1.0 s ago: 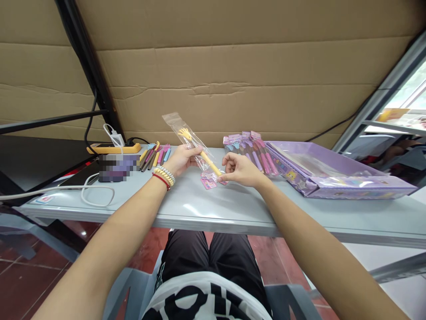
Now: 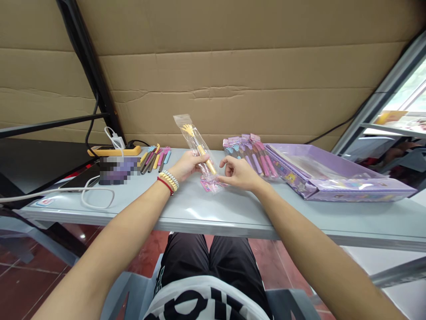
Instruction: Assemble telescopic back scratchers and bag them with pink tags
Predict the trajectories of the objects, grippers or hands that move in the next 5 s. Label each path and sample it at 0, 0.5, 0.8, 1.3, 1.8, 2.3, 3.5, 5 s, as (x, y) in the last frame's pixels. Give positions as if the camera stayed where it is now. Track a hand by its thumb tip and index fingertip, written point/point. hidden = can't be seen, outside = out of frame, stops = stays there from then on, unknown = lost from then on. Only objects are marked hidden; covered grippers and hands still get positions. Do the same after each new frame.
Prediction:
yellow back scratcher: (201, 150) (203, 150) (195, 144) (195, 146) (208, 154) (209, 154) (214, 166) (222, 155)
clear plastic bag: (196, 148) (201, 149) (192, 142) (192, 142) (206, 147) (206, 147) (214, 163) (224, 148)
left hand: (213, 156)/(210, 160) (216, 159)/(213, 163) (210, 152)/(206, 156) (208, 155)/(204, 158) (219, 169)/(215, 168) (216, 181)/(216, 165) (219, 184)/(219, 179) (220, 180)/(222, 171)
right hand: (216, 179)/(223, 169) (216, 177)/(226, 170) (215, 178)/(224, 172) (215, 176)/(215, 179) (216, 178)/(220, 182) (217, 176)/(224, 180) (214, 183)/(225, 187) (215, 180)/(219, 182)

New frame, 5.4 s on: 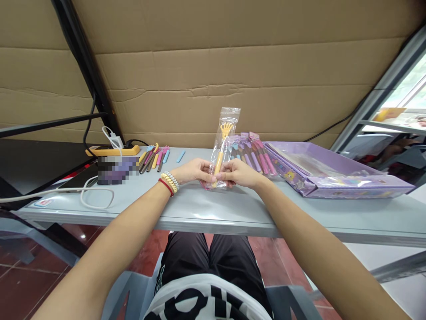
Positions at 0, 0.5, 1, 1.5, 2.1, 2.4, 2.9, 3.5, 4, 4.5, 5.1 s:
yellow back scratcher: (221, 153) (222, 151) (216, 144) (211, 138) (210, 138) (210, 138) (206, 138) (209, 140) (208, 142) (214, 153) (216, 152)
clear plastic bag: (223, 148) (224, 145) (218, 139) (214, 129) (214, 130) (214, 130) (208, 132) (214, 133) (212, 137) (217, 154) (220, 152)
pink paper tag: hidden hidden hidden hidden hidden (217, 176) (216, 176) (217, 175) (221, 162) (238, 148) (246, 148)
left hand: (219, 182)/(219, 177) (220, 182)/(218, 175) (217, 174)/(216, 168) (201, 165)/(201, 160) (200, 164)/(200, 161) (199, 164)/(199, 161) (203, 164)/(200, 162) (196, 162)/(197, 160) (198, 164)/(196, 164) (199, 163)/(197, 163) (201, 157)/(200, 156)
right hand: (214, 178)/(220, 180) (213, 176)/(221, 179) (216, 162)/(224, 174) (217, 175)/(217, 171) (213, 182)/(215, 176) (212, 182)/(213, 175) (216, 179)/(214, 177) (215, 179)/(215, 171) (221, 162)/(224, 168) (237, 152)/(239, 157) (245, 149)/(249, 157)

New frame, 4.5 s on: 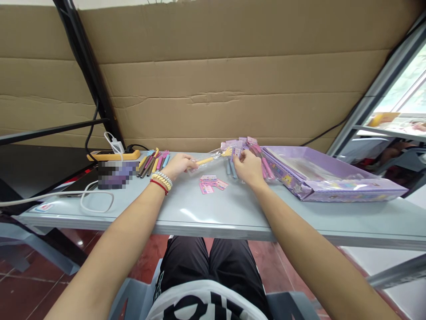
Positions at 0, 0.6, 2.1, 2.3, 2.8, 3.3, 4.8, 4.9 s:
yellow back scratcher: (213, 157) (215, 157) (207, 150) (208, 150) (208, 151) (208, 152) (214, 149) (217, 147)
clear plastic bag: (216, 158) (219, 157) (215, 150) (215, 150) (215, 151) (215, 152) (218, 147) (221, 143)
pink paper tag: (236, 153) (244, 153) (251, 151) (247, 151) (245, 151) (244, 154) (233, 120) (236, 118)
left hand: (198, 167)/(197, 168) (200, 162)/(199, 161) (192, 152)/(189, 151) (191, 151)/(187, 150) (191, 150)/(186, 149) (191, 150)/(187, 149) (207, 169)/(203, 168) (209, 170)/(205, 167)
right hand: (236, 157)/(237, 161) (243, 154)/(247, 161) (250, 149)/(258, 148) (247, 151)/(258, 150) (249, 148)/(249, 148) (245, 154)/(250, 151) (230, 161)/(235, 154) (220, 172)/(220, 166)

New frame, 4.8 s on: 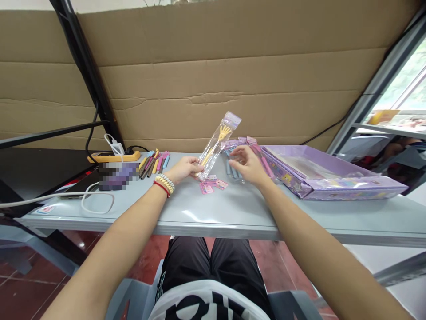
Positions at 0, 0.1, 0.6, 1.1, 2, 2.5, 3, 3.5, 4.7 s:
yellow back scratcher: (213, 149) (216, 147) (224, 151) (226, 149) (235, 145) (249, 156) (245, 160) (243, 156) (243, 156)
clear plastic bag: (217, 147) (220, 143) (229, 143) (227, 144) (235, 142) (250, 153) (245, 157) (242, 154) (242, 154)
pink paper tag: (232, 120) (235, 118) (246, 116) (232, 118) (232, 114) (249, 132) (241, 138) stops
left hand: (207, 169)/(203, 168) (209, 170)/(205, 167) (216, 175)/(212, 171) (214, 185)/(228, 171) (213, 181)/(221, 170) (213, 180)/(216, 173) (210, 180)/(212, 177) (198, 173)/(202, 172) (194, 175)/(187, 170)
right hand: (230, 161)/(235, 153) (219, 172)/(220, 166) (214, 178)/(211, 179) (212, 172)/(227, 175) (235, 162)/(240, 165) (247, 164)/(249, 165) (244, 162)/(249, 165) (240, 157)/(241, 161) (229, 169)/(232, 173)

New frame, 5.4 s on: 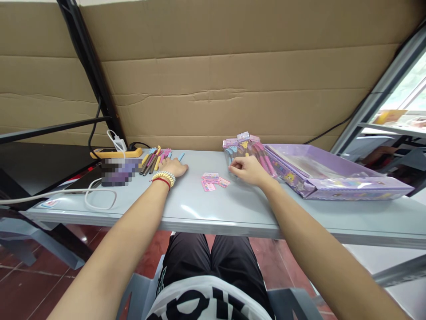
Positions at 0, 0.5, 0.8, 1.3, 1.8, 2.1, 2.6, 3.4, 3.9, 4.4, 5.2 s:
light blue handle grip: (169, 156) hidden hidden hidden (212, 162) (219, 169) (215, 170) (218, 169) (189, 153) (175, 149) (151, 151)
left hand: (188, 165)/(177, 162) (183, 166)/(174, 162) (179, 166)/(173, 164) (179, 168)/(175, 166) (202, 166)/(200, 166) (209, 172)/(205, 172) (209, 174)/(208, 173) (212, 172)/(214, 171) (187, 160)/(186, 163) (174, 155)/(171, 156) (155, 159)/(148, 160)
right hand: (231, 168)/(233, 172) (231, 169)/(233, 173) (230, 169)/(232, 173) (230, 169)/(233, 173) (226, 168)/(228, 165) (225, 173)/(226, 171) (226, 168)/(230, 173) (223, 171)/(226, 172) stops

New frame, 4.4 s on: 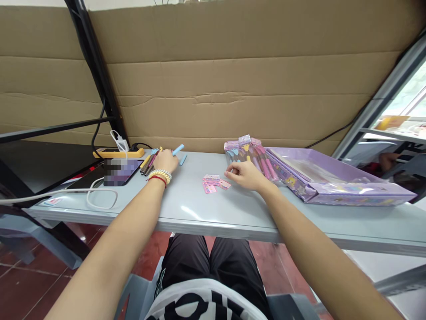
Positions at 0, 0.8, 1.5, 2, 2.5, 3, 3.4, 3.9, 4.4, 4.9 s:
light blue handle grip: (177, 150) (153, 151) (163, 141) (199, 156) (201, 159) (202, 160) (202, 164) (202, 165) (200, 164) (197, 166)
blue claw on telescopic metal rod: hidden hidden (173, 139) (226, 162) (239, 153) (244, 151) (242, 153) (239, 153) (229, 156) (222, 166)
left hand: (175, 156)/(172, 157) (156, 160)/(150, 160) (169, 151)/(167, 152) (208, 171)/(195, 167) (208, 162)/(192, 170) (207, 163)/(192, 172) (208, 168)/(194, 173) (200, 171)/(194, 174) (198, 168)/(192, 173) (192, 170)/(190, 173)
right hand: (226, 173)/(229, 177) (227, 173)/(229, 177) (227, 173)/(229, 176) (224, 164)/(233, 174) (246, 141)/(244, 151) (255, 141)/(250, 148) (253, 140)/(249, 150) (248, 146)/(242, 150) (239, 153)/(234, 154) (230, 164)/(244, 167)

